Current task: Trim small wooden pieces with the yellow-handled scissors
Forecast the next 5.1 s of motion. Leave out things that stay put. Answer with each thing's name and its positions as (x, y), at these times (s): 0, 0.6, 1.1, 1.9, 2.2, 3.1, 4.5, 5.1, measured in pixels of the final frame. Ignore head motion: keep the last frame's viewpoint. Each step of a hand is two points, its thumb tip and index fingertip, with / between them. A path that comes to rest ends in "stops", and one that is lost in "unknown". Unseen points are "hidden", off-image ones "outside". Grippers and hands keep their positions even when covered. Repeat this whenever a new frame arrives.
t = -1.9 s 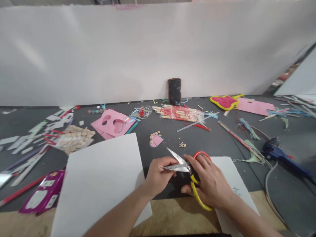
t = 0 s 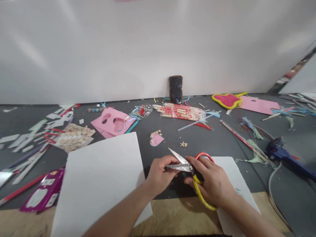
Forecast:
scissors with yellow and red handles: (194, 172) (192, 174) (193, 172) (193, 174) (193, 173) (193, 174) (192, 173) (221, 156)
left hand: (179, 167)/(182, 169) (173, 172)/(181, 175) (181, 167)/(183, 170) (177, 169)/(181, 176) (180, 167)/(182, 171) (175, 169)/(181, 176) (177, 166)/(182, 170) (178, 159)/(179, 162)
right hand: (186, 178)/(186, 158) (184, 181)/(185, 159) (187, 177)/(186, 160) (187, 178)/(186, 161) (187, 177)/(186, 161) (187, 177)/(185, 161) (183, 183)/(184, 158) (216, 162)/(221, 144)

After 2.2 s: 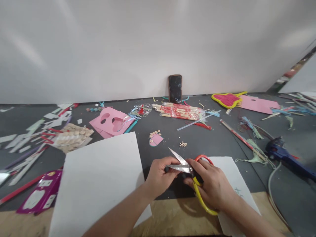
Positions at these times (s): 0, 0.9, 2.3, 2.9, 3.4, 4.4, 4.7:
scissors with yellow and red handles: (193, 173) (193, 174) (192, 173) (222, 156) (218, 151) (220, 150) (220, 150)
left hand: (180, 167)/(181, 171) (174, 170)/(181, 177) (177, 166)/(181, 171) (178, 159)/(179, 162) (180, 163)/(181, 163) (174, 158)/(176, 160) (175, 159)/(178, 162)
right hand: (187, 177)/(186, 161) (187, 178)/(185, 161) (183, 183)/(184, 158) (216, 162)/(221, 143) (218, 155)/(216, 149) (180, 155)/(183, 162) (179, 157)/(182, 164)

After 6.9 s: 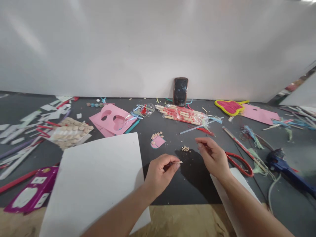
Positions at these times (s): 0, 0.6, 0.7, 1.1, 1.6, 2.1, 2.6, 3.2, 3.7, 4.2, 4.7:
scissors with yellow and red handles: (228, 159) (228, 159) (228, 159) (224, 161) (269, 153) (222, 212) (220, 210) (239, 208) (219, 215) (217, 219) (218, 218)
small wooden stick piece: (180, 162) (178, 163) (181, 165) (177, 155) (188, 174) (195, 191) (197, 191) (199, 192) (196, 201) (193, 200) hidden
left hand: (178, 163)/(180, 164) (178, 164)/(179, 164) (180, 167)/(180, 166) (180, 160)/(177, 156) (191, 179)/(188, 174) (196, 198)/(196, 191) (203, 198)/(202, 196) (201, 195)/(200, 193) (204, 199)/(200, 197) (199, 198)/(200, 203) (199, 201)/(200, 205)
right hand: (199, 145)/(194, 141) (274, 150)/(257, 142) (253, 163)/(246, 153) (223, 168)/(224, 155) (280, 161)/(249, 151) (226, 225)/(217, 198) (226, 222)/(217, 198) (233, 222)/(229, 192) (223, 231)/(214, 201) (217, 229)/(209, 200) (215, 235)/(209, 202)

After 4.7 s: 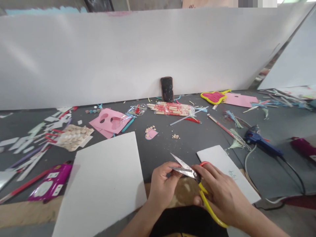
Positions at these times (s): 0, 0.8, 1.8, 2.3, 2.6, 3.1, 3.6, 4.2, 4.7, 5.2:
left hand: (182, 167)/(184, 170) (181, 166)/(181, 168) (185, 169)/(185, 171) (185, 171)/(189, 178) (184, 170)/(187, 173) (184, 171)/(187, 174) (184, 171)/(186, 172) (184, 170)/(189, 174) (183, 170)/(187, 174) (184, 171)/(190, 182)
right hand: (197, 191)/(192, 169) (196, 186)/(190, 168) (196, 190)/(193, 170) (195, 194)/(192, 171) (195, 187)/(192, 173) (194, 198)/(192, 171) (196, 186)/(193, 172) (195, 195)/(191, 168) (195, 186)/(192, 176) (195, 197)/(191, 167)

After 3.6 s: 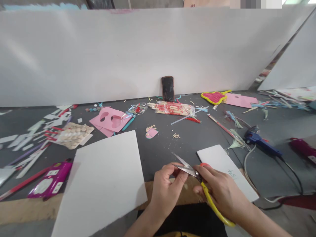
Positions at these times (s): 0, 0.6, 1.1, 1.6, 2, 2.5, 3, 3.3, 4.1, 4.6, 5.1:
left hand: (185, 170)/(186, 171) (184, 169)/(189, 173) (184, 169)/(187, 173) (184, 170)/(190, 180) (186, 170)/(190, 183) (184, 168)/(189, 178) (184, 168)/(189, 181) (184, 169)/(186, 173) (184, 170)/(190, 182) stops
right hand: (196, 185)/(194, 171) (195, 194)/(192, 168) (195, 185)/(192, 175) (195, 196)/(191, 166) (196, 188)/(191, 171) (196, 192)/(192, 167) (195, 189)/(191, 173) (196, 183)/(192, 172) (196, 187)/(193, 175) (191, 206)/(191, 167) (197, 189)/(193, 176)

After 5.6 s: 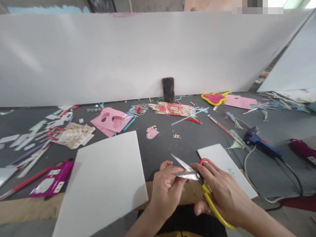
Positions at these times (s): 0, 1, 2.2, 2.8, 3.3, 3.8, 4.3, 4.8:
scissors with yellow and red handles: (201, 180) (200, 180) (199, 177) (200, 180) (199, 164) (188, 141) (186, 143) (187, 145)
left hand: (185, 171)/(192, 182) (185, 168)/(189, 183) (184, 169)/(189, 183) (184, 170)/(189, 186) (183, 159)/(188, 160) (177, 137)/(179, 139) (178, 140)/(179, 142) (178, 140)/(179, 144)
right hand: (192, 205)/(192, 168) (195, 189)/(191, 173) (197, 191)/(190, 165) (195, 185)/(191, 173) (204, 173)/(189, 153) (182, 148)/(182, 133) (182, 149)/(181, 136) (183, 149)/(182, 141)

